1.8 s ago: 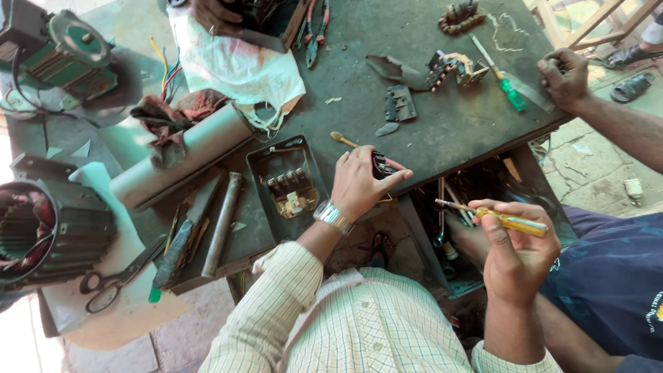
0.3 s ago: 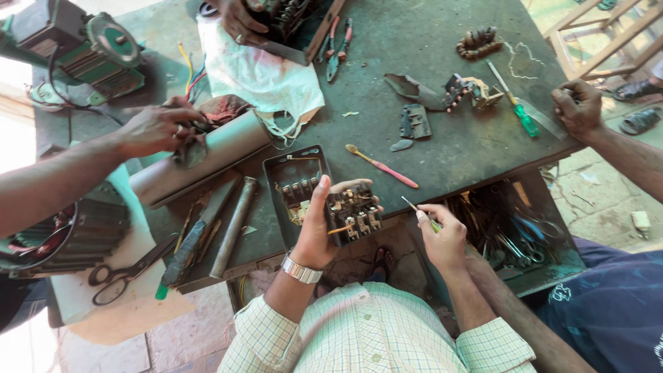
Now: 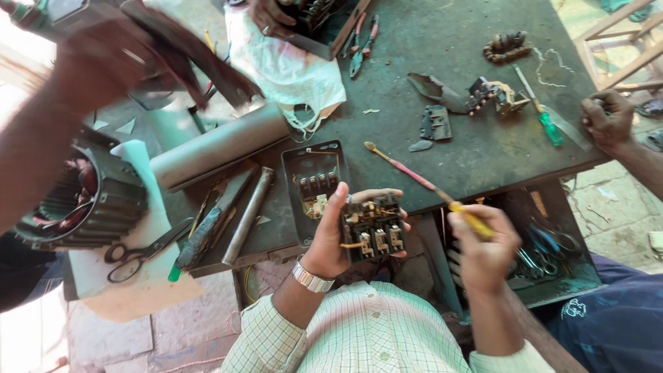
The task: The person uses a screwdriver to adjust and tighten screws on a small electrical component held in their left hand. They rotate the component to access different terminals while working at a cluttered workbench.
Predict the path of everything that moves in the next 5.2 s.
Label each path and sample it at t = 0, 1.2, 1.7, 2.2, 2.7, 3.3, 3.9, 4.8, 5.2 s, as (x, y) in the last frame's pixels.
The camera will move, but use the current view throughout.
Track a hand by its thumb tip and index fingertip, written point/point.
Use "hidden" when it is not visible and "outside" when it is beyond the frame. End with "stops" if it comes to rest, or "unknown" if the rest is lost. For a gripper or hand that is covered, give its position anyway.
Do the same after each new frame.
black electrical contactor block: (372, 227) (367, 240) (366, 239) (369, 241) (370, 244) (368, 244) (365, 245) (372, 238) (371, 241)
yellow-handled screwdriver: (462, 212) (419, 250) (422, 254) (411, 270) (424, 263) (406, 275) (394, 271) (414, 269) (421, 252)
left hand: (340, 182)/(398, 193) (347, 207)/(390, 199) (343, 202)/(389, 199) (353, 207)/(390, 202) (347, 210)/(393, 205) (344, 209)/(390, 203) (334, 197)/(391, 204) (336, 193)/(386, 195) (363, 238)/(375, 208)
right hand: (455, 217)/(464, 211) (416, 257)/(418, 242) (420, 262)/(423, 244) (396, 270)/(406, 256) (417, 266)/(420, 250) (390, 276)/(401, 261) (388, 280)/(387, 271) (407, 274)/(418, 260) (416, 253)/(421, 240)

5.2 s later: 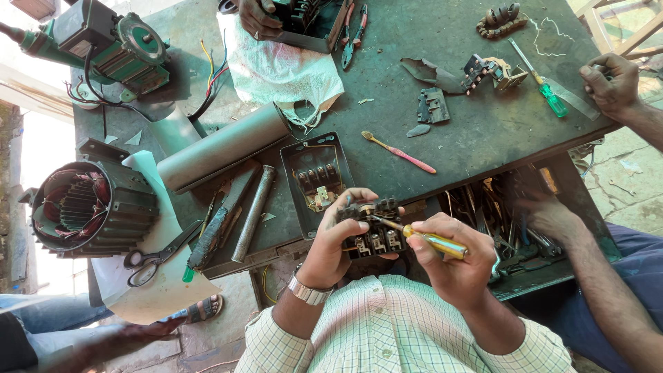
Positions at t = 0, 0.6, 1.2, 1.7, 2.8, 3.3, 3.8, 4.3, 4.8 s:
black electrical contactor block: (371, 228) (378, 228) (380, 227) (380, 226) (388, 217) (406, 215) (391, 211) (390, 230) (395, 247)
yellow-handled screwdriver: (420, 235) (420, 239) (423, 226) (430, 222) (488, 232) (462, 264) (496, 247) (496, 232) (471, 255)
left hand: (362, 226)/(373, 196) (369, 227)/(370, 187) (374, 225)/(370, 182) (377, 220)/(370, 182) (399, 257)/(380, 177) (419, 258)/(398, 172) (401, 235)/(382, 173) (363, 219)/(383, 189) (350, 216)/(384, 210)
right hand: (415, 237)/(419, 224) (408, 238)/(414, 226) (418, 225)/(418, 215) (435, 222)/(429, 213) (477, 235)/(467, 245) (429, 280)/(412, 246) (458, 245)/(459, 246) (465, 226)/(466, 216) (440, 253)/(430, 224)

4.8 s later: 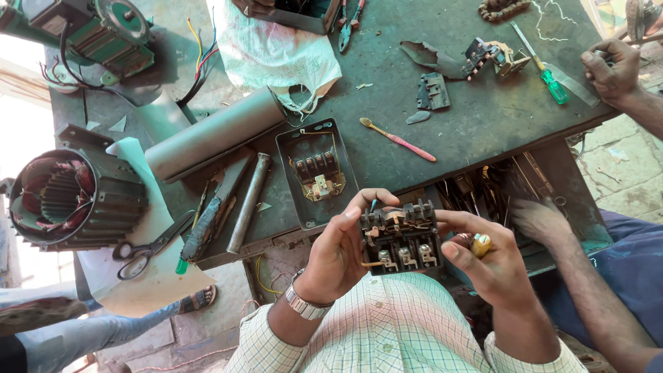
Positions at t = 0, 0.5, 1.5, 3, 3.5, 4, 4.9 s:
black electrical contactor block: (400, 237) (379, 237) (377, 225) (374, 223) (375, 224) (383, 222) (380, 213)
yellow-handled screwdriver: (478, 245) (462, 240) hidden (442, 279) (422, 272) (417, 254) (416, 245)
left hand: (354, 206)/(389, 200) (330, 206)/(397, 197) (328, 188)/(401, 184) (328, 191)/(390, 186) (332, 196)/(385, 186) (343, 193)/(391, 187) (339, 182)/(395, 181)
right hand: (446, 244)/(435, 214) (427, 247)/(430, 208) (502, 298)/(484, 266) (443, 293)/(452, 258) (395, 282)/(420, 250) (397, 258)/(419, 237) (389, 256)/(419, 233)

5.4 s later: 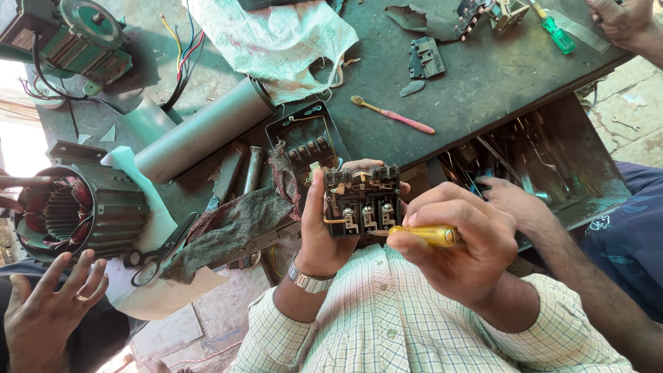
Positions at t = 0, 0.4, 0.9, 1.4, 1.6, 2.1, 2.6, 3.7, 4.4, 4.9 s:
black electrical contactor block: (363, 200) (363, 199) (362, 198) (360, 199) (360, 194) (365, 197) (365, 194) (379, 223) (431, 283) (377, 212)
yellow-handled screwdriver: (414, 234) (400, 230) (394, 241) (412, 235) (417, 232) (408, 226) (407, 239) (545, 252) (565, 234) (526, 224)
left hand: (313, 165)/(378, 161) (313, 167)/(378, 162) (313, 169)/(374, 160) (312, 169)/(374, 162) (314, 177)/(369, 157) (353, 192)/(376, 160) (355, 192)/(374, 157) (220, 225)/(238, 206) (222, 278)/(231, 254) (307, 189)/(376, 161)
right hand: (387, 239)/(412, 218) (365, 240)/(399, 215) (352, 249)/(401, 230) (371, 230)/(414, 224) (393, 224)/(424, 215) (378, 225)/(400, 215) (373, 245)/(403, 229) (656, 272)/(611, 248) (587, 219)/(603, 213) (527, 237)/(586, 226)

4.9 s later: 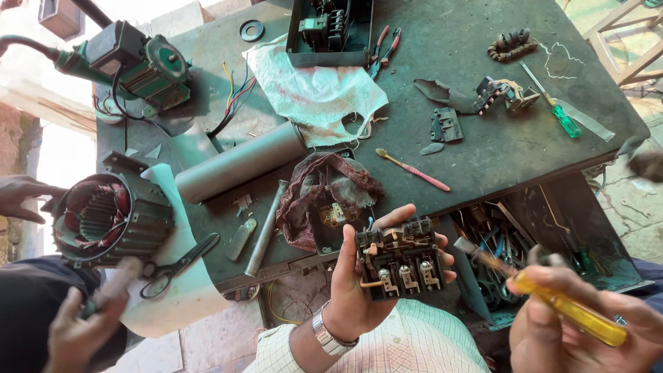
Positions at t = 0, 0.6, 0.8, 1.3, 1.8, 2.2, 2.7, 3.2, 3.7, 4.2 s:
yellow-handled screwdriver: (541, 290) (485, 289) (476, 271) (466, 256) (452, 257) (454, 252) (462, 251) (452, 250) (460, 249) (492, 242)
left hand: (338, 229)/(403, 211) (349, 215)/(413, 215) (354, 218)/(415, 218) (385, 244)/(409, 238) (389, 257)/(405, 234) (391, 251)/(403, 229) (389, 258)/(402, 228) (393, 250)/(401, 231) (400, 259)/(398, 230) (356, 232)/(397, 221)
right hand: (541, 303)/(597, 299) (488, 294)/(525, 276) (475, 275)/(503, 262) (458, 256)/(481, 244) (446, 260)/(468, 243) (449, 254)/(468, 237) (460, 250)/(479, 239) (454, 250)/(469, 238) (471, 249)/(479, 234) (509, 238)/(512, 231)

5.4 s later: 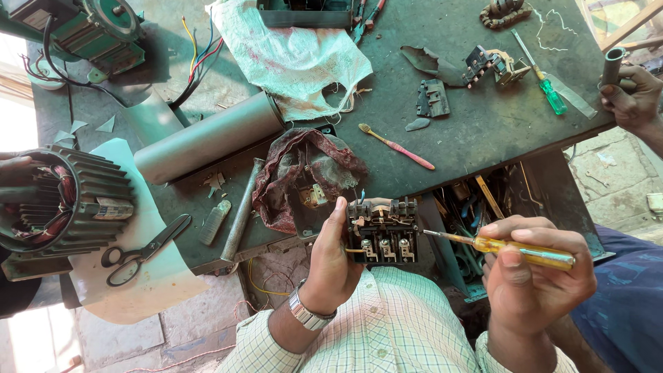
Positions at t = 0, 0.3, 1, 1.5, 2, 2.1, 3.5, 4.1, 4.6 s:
black electrical contactor block: (382, 231) (382, 232) (380, 231) (363, 232) (360, 232) (357, 229) (354, 231) (354, 229) (365, 229)
yellow-handled screwdriver: (497, 248) (501, 253) (473, 280) (433, 297) (425, 290) (427, 296) (435, 284) (455, 278) (454, 281)
left hand: (339, 199)/(382, 202) (338, 201)/(385, 203) (337, 204)/(382, 204) (313, 225)/(362, 201) (312, 226)/(362, 201) (308, 227)/(354, 198) (307, 230)/(355, 202) (306, 222)/(354, 197) (324, 218)/(358, 195)
right hand: (509, 252)/(523, 237) (511, 257)/(526, 243) (465, 285)/(487, 267) (409, 309)/(431, 306) (404, 305)/(422, 301) (406, 306)/(428, 301) (417, 298)/(440, 290) (454, 294)/(473, 279) (445, 297)/(471, 282)

